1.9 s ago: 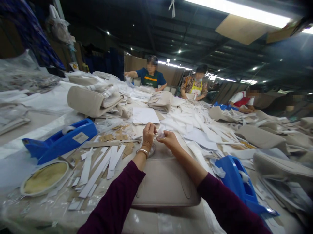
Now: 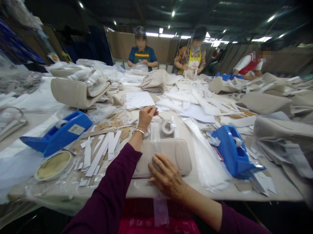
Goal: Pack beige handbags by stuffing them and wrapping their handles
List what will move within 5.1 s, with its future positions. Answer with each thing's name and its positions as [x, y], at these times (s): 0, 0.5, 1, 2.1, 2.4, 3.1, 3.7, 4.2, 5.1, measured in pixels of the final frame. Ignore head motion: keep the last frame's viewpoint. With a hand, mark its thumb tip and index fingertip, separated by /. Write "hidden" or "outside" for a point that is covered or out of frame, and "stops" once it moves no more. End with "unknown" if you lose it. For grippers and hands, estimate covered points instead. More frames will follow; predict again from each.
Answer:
long translucent wrapping strip: [157, 156] [158, 172] [158, 178] [156, 158] [157, 156] [157, 148] [161, 151] [160, 151] [157, 153]
piece of clear tape: hidden hidden hidden hidden hidden hidden hidden [257, 174] [158, 148]
left hand: [156, 109]/[159, 110] [154, 162]/[161, 153] [157, 168]/[162, 156] [151, 164]/[155, 158] [155, 167]/[158, 154] [156, 164]/[162, 154] [155, 162]/[164, 154] [157, 164]/[164, 155] [155, 167]/[158, 156]
right hand: [150, 180]/[149, 167] [169, 185]/[156, 178] [163, 220]/[157, 222] [156, 144]/[155, 146] [157, 144]/[156, 146] [271, 154]/[266, 152] [266, 155]/[263, 151] [263, 179]/[259, 181] [169, 150]/[167, 156]

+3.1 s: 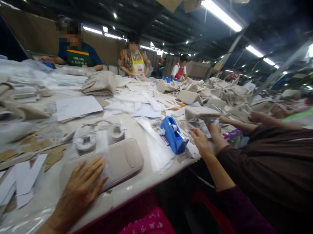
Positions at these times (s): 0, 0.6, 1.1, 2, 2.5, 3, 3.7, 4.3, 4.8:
long translucent wrapping strip: [103, 159] [107, 161] [104, 161] [102, 166] [101, 168] [102, 167] [100, 163] [101, 165] [102, 164]
piece of clear tape: hidden hidden [186, 148] [101, 159] [95, 156] [95, 153] [97, 152] hidden hidden
left hand: [104, 178]/[108, 163] [102, 177]/[108, 163] [103, 178]/[107, 164] [101, 182]/[104, 168] [101, 180]/[103, 163] [102, 180]/[104, 164] [102, 180]/[105, 162] [102, 181]/[106, 162] [85, 171]/[75, 158]
right hand: [188, 132]/[188, 131] [185, 133]/[185, 131] [189, 149]/[188, 152] [115, 157]/[113, 164] [98, 152]/[100, 154] [92, 153]/[97, 153] [104, 148]/[97, 151] [108, 140]/[102, 133] [125, 139]/[130, 135]

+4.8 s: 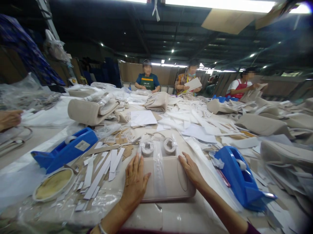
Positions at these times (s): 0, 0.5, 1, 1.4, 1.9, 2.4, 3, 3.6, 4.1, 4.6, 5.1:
beige handbag with coiled straps: [162, 174] [161, 175] [161, 175] [161, 181] [163, 183] [174, 177] [182, 174] [178, 165] [165, 162] [161, 163] [179, 174]
long translucent wrapping strip: [159, 172] [159, 172] [159, 172] [160, 178] [162, 179] [166, 181] [173, 172] hidden hidden hidden [171, 176]
white foam strip: hidden hidden hidden hidden hidden hidden hidden hidden [175, 119] [173, 111] [209, 124]
left hand: [147, 172]/[143, 157] [142, 164]/[138, 158] [143, 166]/[139, 160] [143, 169]/[139, 161] [153, 159]/[155, 149] [189, 158]/[194, 161] [192, 158]/[190, 165] [189, 159]/[188, 164] [186, 162]/[183, 164] [186, 162]/[182, 163] [189, 155]/[185, 160]
right hand: [180, 155]/[182, 152] [178, 159]/[177, 163] [179, 164]/[176, 167] [181, 167]/[175, 166] [185, 172]/[188, 164] [188, 178]/[195, 166] [189, 179]/[196, 164] [183, 174]/[186, 155] [192, 137]/[187, 131] [179, 115]/[173, 112] [214, 132]/[217, 134]

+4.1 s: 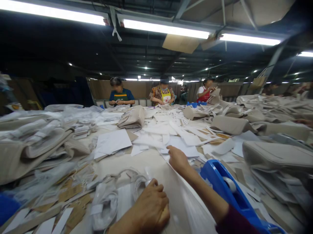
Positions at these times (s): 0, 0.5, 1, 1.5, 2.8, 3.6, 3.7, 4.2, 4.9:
beige handbag with coiled straps: [134, 226] [129, 231] outside outside outside outside outside outside outside
white foam strip: [149, 141] [144, 131] [181, 152] [183, 229] outside [182, 224] [180, 223] hidden hidden
left hand: [168, 210]/[165, 215] [168, 209]/[163, 214] [168, 200]/[164, 211] [168, 200]/[165, 210] [170, 210]/[172, 214] [171, 209]/[171, 216] [170, 209]/[169, 215] [170, 209]/[171, 210] outside/[83, 228]
right hand: [172, 161]/[166, 154] [153, 135]/[146, 132] [190, 160]/[195, 161] [172, 209]/[168, 195] outside outside/[185, 231] outside [170, 192]/[172, 178] [150, 206]/[159, 190]

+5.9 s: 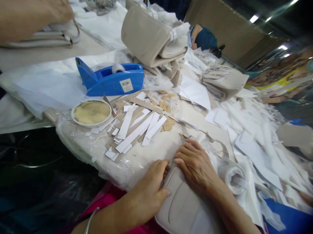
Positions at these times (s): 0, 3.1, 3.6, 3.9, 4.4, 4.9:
beige handbag with coiled straps: [193, 205] [214, 192] [197, 216] [196, 218] [202, 224] [199, 223]
long translucent wrapping strip: [205, 218] hidden outside outside outside outside
white foam strip with tapered end: hidden [247, 114] [142, 185] [147, 191] [158, 191] [154, 205]
left hand: [167, 191]/[173, 169] [261, 108]/[261, 110] [163, 163]/[163, 136] [169, 175]/[174, 149] [187, 171]/[190, 156] [145, 199]/[171, 194]
right hand: [175, 157]/[177, 164] [173, 159]/[178, 155] [180, 159]/[183, 169] [186, 161]/[188, 172] [191, 165]/[187, 171] [178, 162]/[183, 171]

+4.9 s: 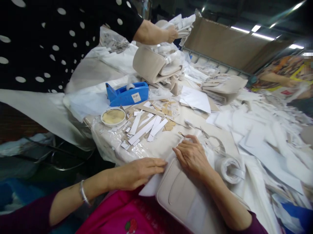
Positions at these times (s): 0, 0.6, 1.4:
white foam strip with tapered end: [156, 179] [170, 166] [169, 163]
left hand: [149, 175]/[168, 171] [166, 170]/[165, 170] [170, 181]/[170, 173]
right hand: [175, 149]/[180, 158] [182, 160]/[182, 166] [171, 158]/[180, 164]

